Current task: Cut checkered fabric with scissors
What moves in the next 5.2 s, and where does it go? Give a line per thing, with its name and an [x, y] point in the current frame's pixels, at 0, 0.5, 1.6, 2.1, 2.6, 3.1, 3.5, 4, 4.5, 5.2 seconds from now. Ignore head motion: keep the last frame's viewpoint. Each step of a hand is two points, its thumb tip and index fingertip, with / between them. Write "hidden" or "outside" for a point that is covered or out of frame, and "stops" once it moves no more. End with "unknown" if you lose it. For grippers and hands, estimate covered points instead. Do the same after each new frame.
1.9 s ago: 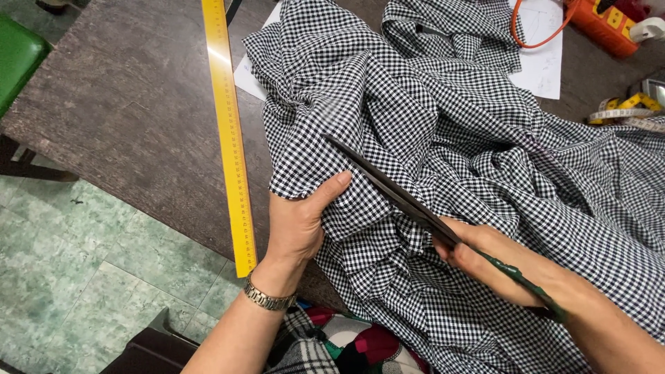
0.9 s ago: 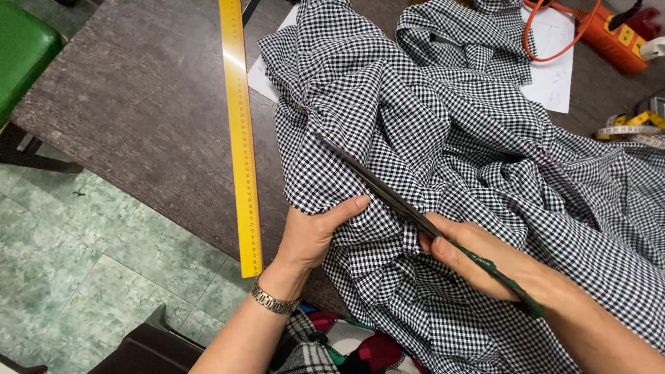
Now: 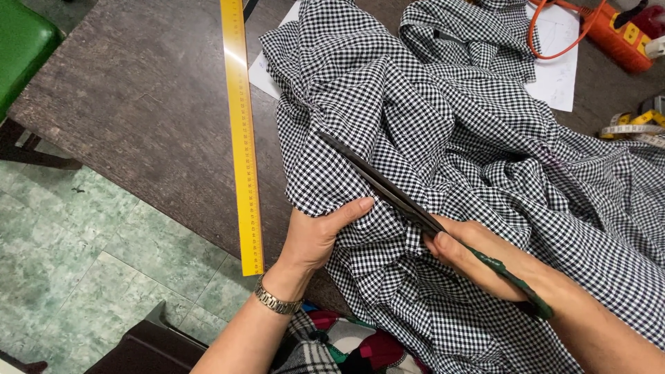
large scissors with green handles: [433, 226] [441, 229] [424, 176] [430, 238] [479, 207] [509, 120] [319, 61] [377, 60] [613, 32] [629, 226]
large black-and-white checkered garment: [452, 192] [452, 190] [446, 196] [434, 193] [438, 197] [461, 191] [476, 174] [534, 188] [556, 218] [584, 261]
left hand: [367, 205]/[349, 163] [364, 202]/[350, 168] [308, 130]/[303, 133] [266, 154]/[254, 160] [337, 153]/[329, 135] [376, 182]/[363, 183] [385, 200]/[367, 198] [434, 215]/[418, 211] [438, 222]/[424, 219] [484, 243]/[489, 239]
right hand: [431, 236]/[441, 263] [439, 238]/[426, 257] [409, 208]/[417, 200] [442, 262]/[421, 258] [477, 241]/[472, 247] [478, 165]/[494, 161] [348, 109]/[353, 80] [387, 128]/[411, 86] [544, 63]/[573, 32] [597, 252]/[605, 264]

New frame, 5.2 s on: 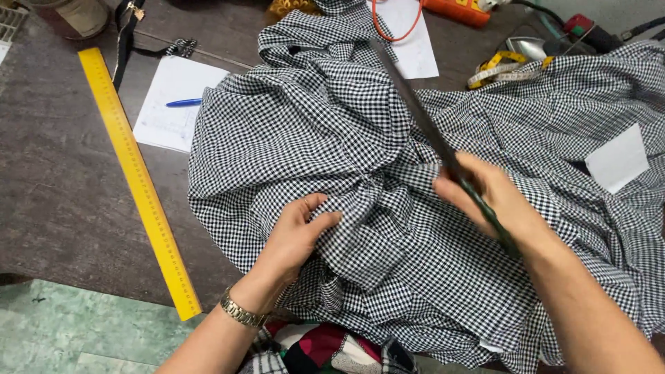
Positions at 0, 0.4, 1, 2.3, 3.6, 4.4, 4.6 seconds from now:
large scissors with green handles: [447, 156] [459, 246] [465, 286] [446, 276] stops
left hand: [341, 212]/[347, 207] [353, 208]/[350, 202] [339, 209]/[332, 188] [356, 222]/[346, 189] [359, 221]/[343, 185] [359, 221]/[343, 185] [344, 211]/[344, 186]
right hand: [433, 186]/[445, 194] [464, 269]/[466, 278] [477, 308]/[457, 296] [445, 293]/[442, 300] [444, 294]/[449, 303] [442, 294]/[448, 306] [448, 296]/[449, 306]

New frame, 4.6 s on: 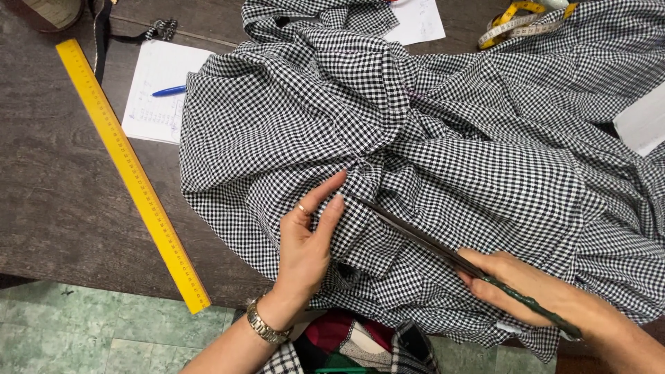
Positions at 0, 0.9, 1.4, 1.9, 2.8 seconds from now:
large scissors with green handles: [462, 264] [452, 250] [452, 248] [455, 245] outside
left hand: [344, 202]/[343, 174] [354, 217]/[331, 167] [354, 219]/[330, 168] [353, 223]/[332, 168] [397, 285]/[410, 214]
right hand: [463, 284]/[464, 294] [454, 271]/[457, 279] [454, 271]/[463, 277] [451, 268]/[467, 273] [658, 204]/outside

